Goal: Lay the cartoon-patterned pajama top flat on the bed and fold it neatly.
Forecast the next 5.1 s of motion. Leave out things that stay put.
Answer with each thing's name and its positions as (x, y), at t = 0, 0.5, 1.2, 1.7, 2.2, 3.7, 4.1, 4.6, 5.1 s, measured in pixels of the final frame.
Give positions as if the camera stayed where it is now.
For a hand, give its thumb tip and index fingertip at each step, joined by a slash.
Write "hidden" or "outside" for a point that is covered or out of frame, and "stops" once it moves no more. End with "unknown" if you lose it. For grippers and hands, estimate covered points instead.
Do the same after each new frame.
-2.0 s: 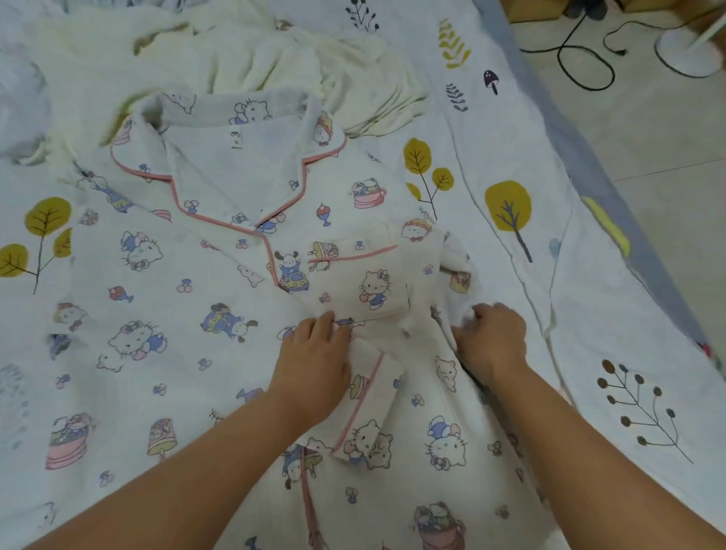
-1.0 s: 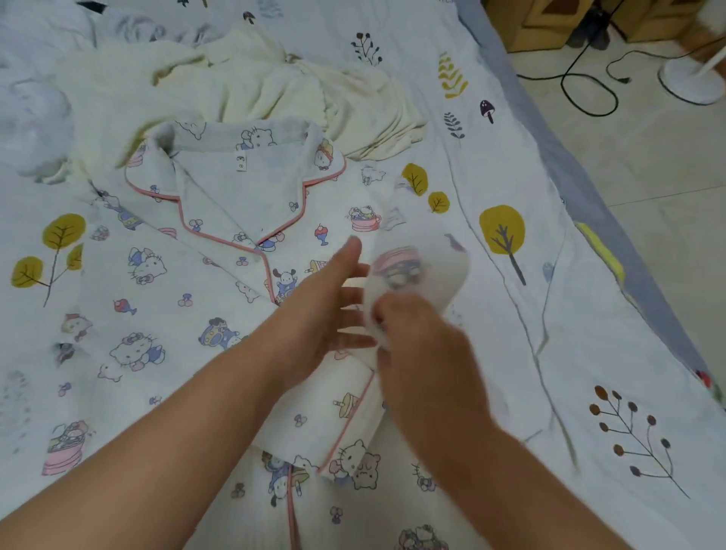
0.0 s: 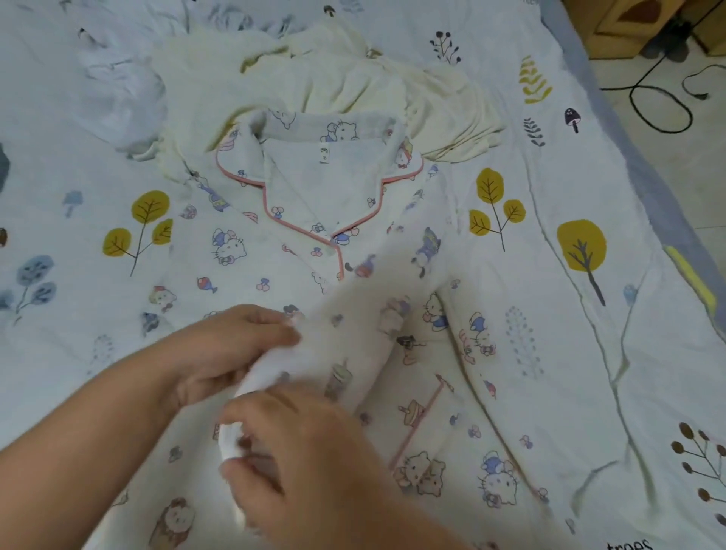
cartoon-patterned pajama top: (335, 340) (320, 338) (327, 327) (325, 324) (317, 335) (325, 374) (319, 362) (320, 285) (314, 259)
left hand: (304, 344)/(300, 362) (224, 349)/(231, 352) (193, 319)/(188, 335) (180, 334)/(172, 321) (253, 336)/(241, 294) outside (204, 461)/(195, 485) (197, 269)/(214, 260) (231, 227)/(224, 223)
right hand: (235, 442)/(224, 409) (471, 328)/(470, 313) (472, 308)/(460, 290) (419, 185)/(420, 181) (345, 293)/(359, 246) outside (449, 451)/(451, 463) (415, 254)/(416, 264) (397, 204)/(402, 188)

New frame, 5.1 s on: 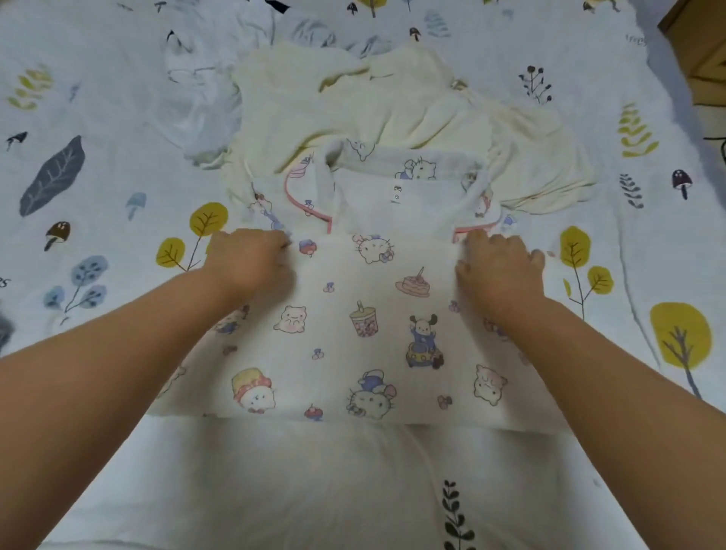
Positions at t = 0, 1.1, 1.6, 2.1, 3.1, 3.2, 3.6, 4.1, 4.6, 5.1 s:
cartoon-patterned pajama top: (369, 304) (375, 277) (371, 285) (345, 464) (343, 437) (341, 438) (340, 425) (346, 444) (351, 451) (345, 452)
left hand: (288, 258)/(280, 251) (331, 317)/(332, 271) (250, 354)/(300, 301) outside/(247, 532) (279, 334)/(283, 302) (275, 329)/(278, 322) (261, 301)/(253, 276) (316, 387)/(303, 333) (296, 494)/(275, 444) outside/(318, 489)
right hand: (469, 257)/(475, 239) (370, 302)/(385, 254) (415, 359)/(403, 296) outside (428, 335)/(433, 303) (430, 329)/(425, 320) (434, 305)/(454, 263) (387, 377)/(408, 327) (389, 509)/(411, 459) (544, 536)/(569, 533)

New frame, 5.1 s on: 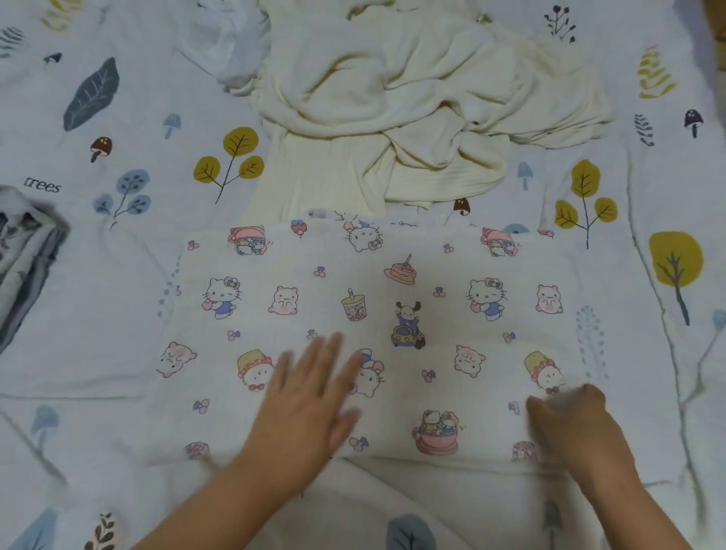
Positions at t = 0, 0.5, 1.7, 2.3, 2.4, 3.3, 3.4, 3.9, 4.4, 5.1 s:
cartoon-patterned pajama top: (369, 340) (366, 336) (290, 325) (289, 329) (287, 340) (276, 361) (266, 364) (53, 317) outside outside
left hand: (353, 405)/(346, 367) (286, 383)/(297, 338) (197, 326)/(153, 276) (228, 317)/(218, 272) (226, 331)/(219, 285) (208, 397)/(191, 336) (182, 404)/(162, 332) outside outside outside
right hand: (538, 408)/(559, 408) (445, 369)/(464, 374) (282, 333)/(333, 280) (244, 353)/(301, 297) (245, 367)/(301, 323) (270, 378)/(303, 312) (254, 379)/(291, 302) outside outside outside

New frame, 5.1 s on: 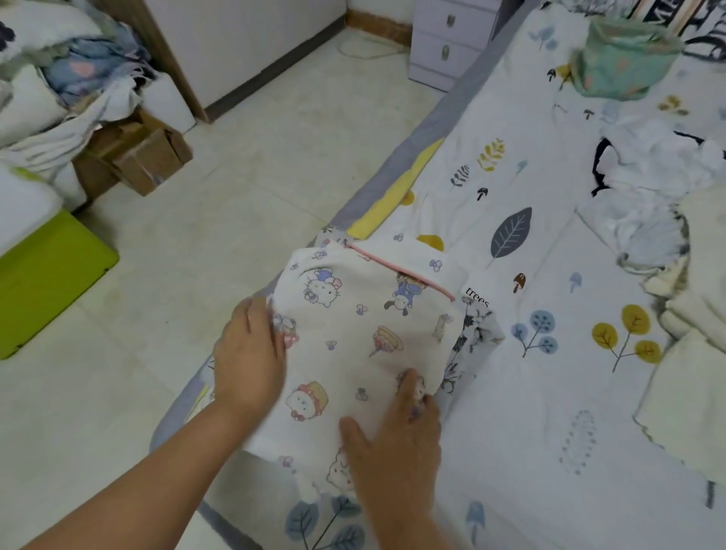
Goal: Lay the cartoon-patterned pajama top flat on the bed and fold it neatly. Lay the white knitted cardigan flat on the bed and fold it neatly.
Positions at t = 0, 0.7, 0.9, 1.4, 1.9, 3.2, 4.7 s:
cartoon-patterned pajama top: (352, 357) (352, 357) (351, 331) stops
cream-white knitted cardigan: (694, 335) (694, 335) (694, 335) (694, 335) (694, 335) outside hidden
left hand: (276, 331)/(266, 306) (323, 355)/(329, 332) (399, 367)/(408, 336) outside outside outside unknown
right hand: (345, 409)/(426, 361) (387, 444)/(401, 383) (494, 477)/(490, 421) outside outside outside unknown

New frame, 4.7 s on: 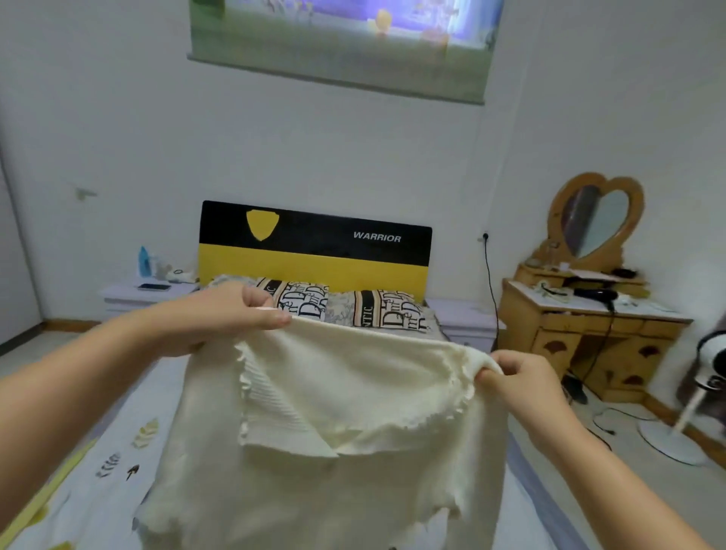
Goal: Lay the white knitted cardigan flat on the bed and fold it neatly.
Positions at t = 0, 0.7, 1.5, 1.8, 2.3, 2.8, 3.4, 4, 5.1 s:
cream-white knitted cardigan: (340, 476) (367, 532) outside outside outside outside outside outside outside
left hand: (294, 323)/(268, 332) (239, 380)/(225, 393) (254, 451)/(231, 484) (215, 526)/outside (271, 500)/(252, 523) (289, 524)/(277, 529) (271, 512)/(266, 518) outside/(300, 546) outside
right hand: (475, 373)/(471, 382) (476, 393)/(482, 409) (522, 458)/(529, 481) (565, 526)/(577, 548) (465, 507)/(474, 525) (403, 524)/(404, 530) (400, 514)/(405, 521) outside/(375, 546) outside

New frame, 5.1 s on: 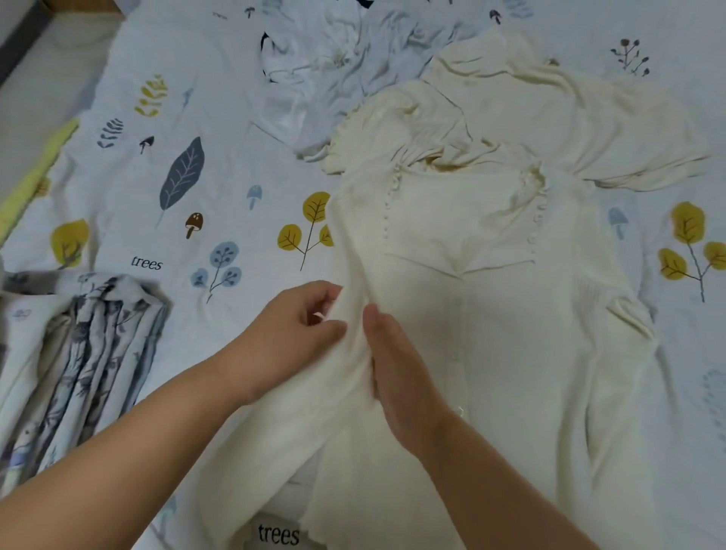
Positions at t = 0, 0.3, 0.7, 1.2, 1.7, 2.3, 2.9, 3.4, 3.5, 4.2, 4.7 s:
cream-white knitted cardigan: (454, 369) (469, 369) (470, 366) (471, 359) (464, 357) (462, 371) (468, 381) (460, 379) (464, 378) (511, 390) (447, 374)
left hand: (342, 320)/(360, 310) (348, 297)/(376, 299) (385, 240)/(397, 202) (346, 183)/(357, 184) (382, 257)/(353, 226) (387, 317)/(412, 287) (396, 278)/(402, 267) (472, 389)/(472, 336) (476, 390)/(479, 339) (561, 315)/(568, 345) (422, 317)/(422, 331)
right hand: (356, 312)/(338, 320) (464, 316)/(452, 325) (436, 352)/(446, 305) (553, 361)/(529, 355) (462, 383)/(453, 348) (575, 501)/(550, 464) (537, 491)/(530, 446) (537, 439)/(542, 421) (624, 428)/(630, 407) (575, 367)/(595, 371) (492, 445)/(481, 406)

